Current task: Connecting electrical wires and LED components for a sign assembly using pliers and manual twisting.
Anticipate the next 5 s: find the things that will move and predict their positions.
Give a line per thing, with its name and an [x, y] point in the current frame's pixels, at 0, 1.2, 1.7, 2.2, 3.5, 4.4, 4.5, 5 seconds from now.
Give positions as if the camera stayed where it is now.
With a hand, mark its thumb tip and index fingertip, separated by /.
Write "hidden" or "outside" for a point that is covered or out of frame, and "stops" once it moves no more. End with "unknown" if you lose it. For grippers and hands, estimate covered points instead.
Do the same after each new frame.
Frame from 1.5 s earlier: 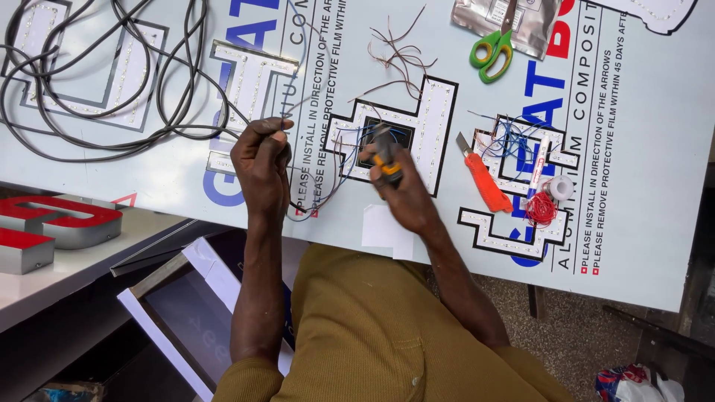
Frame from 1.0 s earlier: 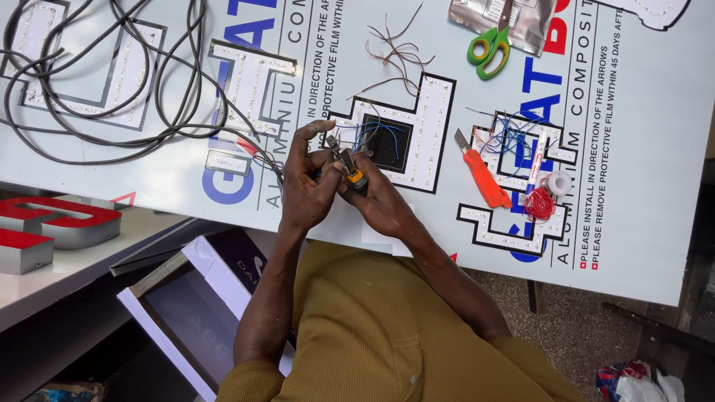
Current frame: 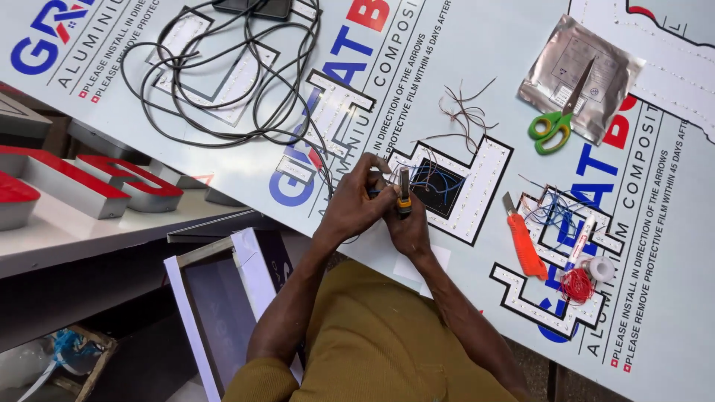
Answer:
orange and black pliers: [403, 195] [395, 199] [416, 210] [429, 231] [436, 192] [580, 182] [607, 184] [582, 197]
long black cable: [229, 78] [236, 88] [245, 87] [253, 92] [248, 93] [227, 92] [229, 92] [230, 87]
blue and brown wire pair: [411, 171] [441, 211] [409, 195] [415, 212] [404, 200] [470, 168] [478, 159] [482, 167]
left hand: [392, 189]/[394, 174] [375, 202]/[381, 213] [369, 162]/[368, 177] [409, 199]/[409, 206] [406, 200]/[403, 210] [317, 162]/[310, 168] [273, 140]/[274, 149] [276, 99]/[268, 85]
right hand: [379, 205]/[384, 202] [389, 194]/[401, 182] [437, 225]/[419, 199] [461, 241]/[433, 218] [410, 202]/[418, 187] [553, 168]/[576, 161] [580, 166]/[606, 164] [558, 179]/[581, 178]

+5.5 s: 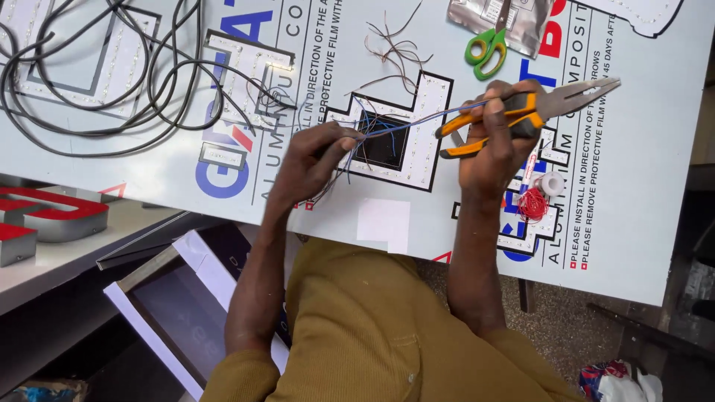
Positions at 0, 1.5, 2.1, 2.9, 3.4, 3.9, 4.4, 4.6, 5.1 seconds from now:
orange and black pliers: [530, 113] [408, 146] [358, 166] [358, 162] [360, 165] [356, 173] [368, 170] [375, 167] [367, 180]
blue and brown wire pair: [419, 122] [347, 91] [358, 131] [360, 132] [364, 136] [366, 153] [381, 157] [377, 151] [382, 174]
left hand: [355, 140]/[367, 138] [297, 119]/[308, 108] [334, 139]/[347, 132] [331, 142]/[321, 106] [337, 150]/[333, 113] [341, 171]/[355, 109] [360, 172]/[374, 123] [370, 168]/[364, 141] [362, 179]/[358, 196]
right hand: [495, 104]/[516, 91] [393, 147]/[386, 132] [350, 178]/[344, 145] [362, 190]/[354, 140] [364, 195]/[355, 145] [355, 189]/[357, 145] [351, 181]/[354, 182] [355, 176]/[358, 176] [349, 178]/[352, 155]

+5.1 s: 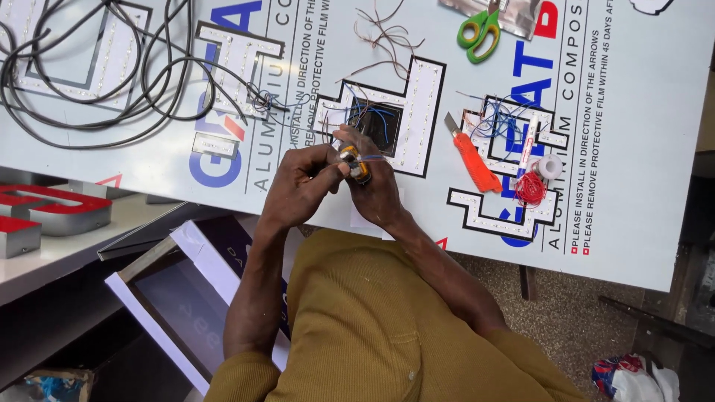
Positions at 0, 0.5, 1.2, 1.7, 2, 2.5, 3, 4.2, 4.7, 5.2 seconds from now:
orange and black pliers: [354, 165] [351, 169] [355, 156] [388, 147] [383, 165] [401, 141] [349, 143] [436, 129] [337, 155] [351, 155]
blue and brown wire pair: [369, 159] [381, 200] [362, 167] [390, 149] [328, 144] [311, 135] [315, 156] [252, 72] [332, 110] [349, 121]
left hand: [348, 163]/[344, 181] [337, 179]/[339, 190] [333, 150]/[331, 162] [277, 120]/[278, 127] [271, 118]/[277, 125] [284, 130]/[288, 136] [316, 163]/[311, 126] [257, 111]/[269, 107] [298, 128]/[312, 120] [331, 153]/[337, 111]
right hand: [336, 163]/[339, 141] [328, 181]/[344, 143] [352, 168]/[357, 160] [390, 168]/[389, 151] [412, 179]/[387, 154] [396, 163]/[391, 141] [321, 161]/[326, 138] [417, 125]/[425, 95] [331, 167]/[328, 130] [342, 174]/[339, 145]

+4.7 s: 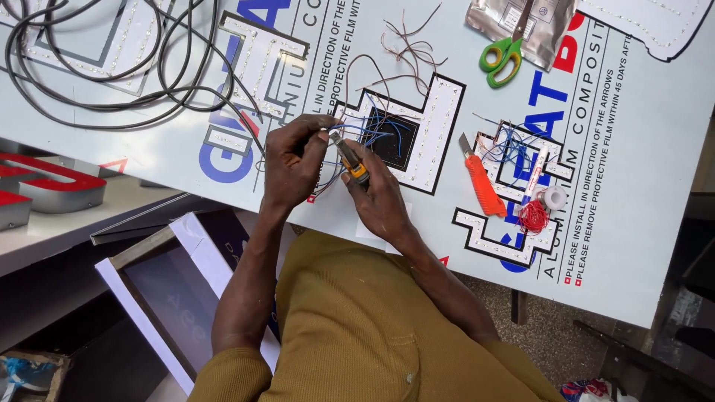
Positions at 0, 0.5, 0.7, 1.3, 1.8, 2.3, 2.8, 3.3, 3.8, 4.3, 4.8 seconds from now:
orange and black pliers: [354, 164] [368, 166] [360, 162] [361, 158] [360, 160] [353, 160] [354, 137] [364, 163] [385, 182] [389, 169] [431, 152]
blue and brown wire pair: [357, 121] [374, 133] [369, 132] [376, 138] [395, 157] [389, 146] [363, 137] [371, 147] [353, 157] [357, 157] [333, 141]
left hand: [322, 134]/[336, 128] [351, 163]/[363, 122] [346, 160]/[360, 142] [345, 153]/[348, 142] [347, 166]/[342, 181] [332, 172]/[339, 181] [329, 125]/[330, 138] [294, 99]/[305, 106] [341, 141]/[344, 150] [354, 134]/[356, 145] [315, 135]/[318, 142]
right hand: [346, 175]/[348, 138] [357, 183]/[357, 155] [349, 176]/[350, 150] [346, 165]/[350, 157] [355, 151]/[355, 119] [339, 156]/[348, 127] [357, 160]/[356, 128] [380, 178]/[362, 143] [417, 190]/[385, 171] [420, 185]/[393, 160] [415, 170]/[414, 148]

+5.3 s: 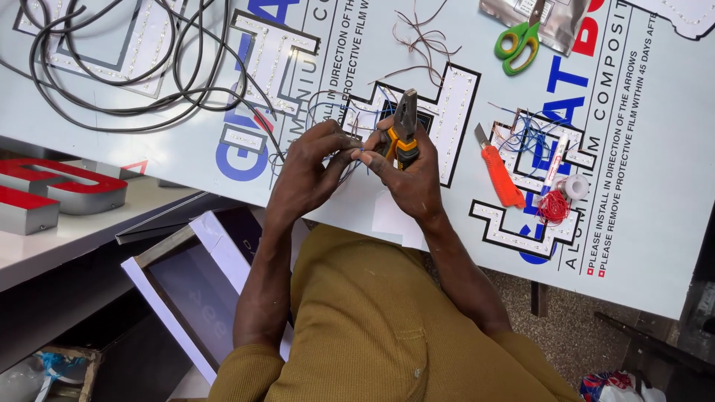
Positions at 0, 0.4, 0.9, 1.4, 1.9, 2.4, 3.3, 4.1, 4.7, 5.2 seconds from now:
orange and black pliers: [403, 134] [440, 127] [534, 114] [551, 122] [563, 125] [536, 126] [522, 115] [511, 105] [374, 150] [359, 153]
blue and brown wire pair: [357, 151] [364, 135] [420, 111] [437, 129] [448, 128] [439, 129] [434, 128] [419, 124] [331, 86] [346, 113]
left hand: [359, 152]/[360, 156] [333, 144]/[326, 136] [274, 90]/[274, 109] [359, 148]/[358, 117] [387, 148]/[395, 118] [381, 142]/[385, 131] [384, 149]/[384, 158] [370, 145]/[376, 153] [312, 105]/[322, 109] [332, 138]/[341, 126]
right hand: [363, 158]/[378, 128] [411, 128]/[420, 105] [513, 105]/[530, 88] [524, 115]/[543, 95] [541, 118]/[561, 101] [514, 119]/[532, 103] [498, 107]/[514, 91] [492, 97]/[504, 79] [357, 166]/[353, 139] [339, 164]/[339, 133]

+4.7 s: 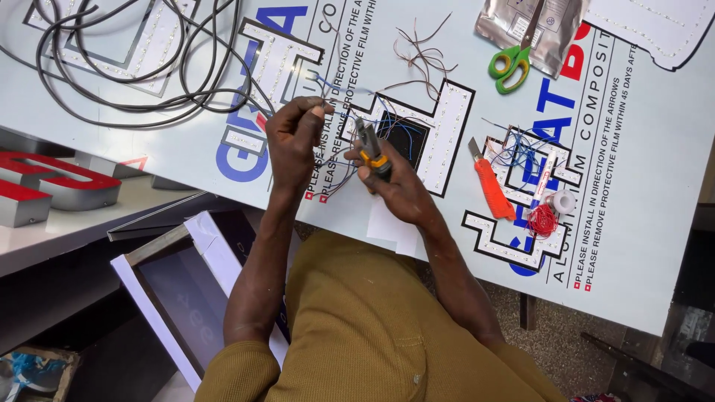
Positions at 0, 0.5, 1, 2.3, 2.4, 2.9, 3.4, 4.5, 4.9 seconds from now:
orange and black pliers: [374, 155] [360, 158] [354, 163] [359, 160] [357, 159] [347, 163] [350, 157] [358, 156] [366, 152]
blue and brown wire pair: [337, 92] [350, 117] [341, 152] [353, 136] [352, 134] [341, 126] [340, 120] [345, 118] [348, 109]
left hand: [318, 108]/[327, 113] [336, 141]/[345, 129] [329, 144]/[329, 141] [344, 155]/[346, 158] [343, 153]/[345, 156] [330, 159]/[334, 169] [332, 154]/[333, 165] [343, 148]/[340, 163] [353, 144]/[351, 156]
right hand: [358, 170]/[354, 144] [341, 167]/[341, 138] [336, 170]/[340, 138] [341, 169]/[340, 145] [340, 169]/[342, 143] [332, 173]/[336, 151] [340, 177]/[342, 144] [347, 176]/[349, 156] [349, 167]/[354, 165]

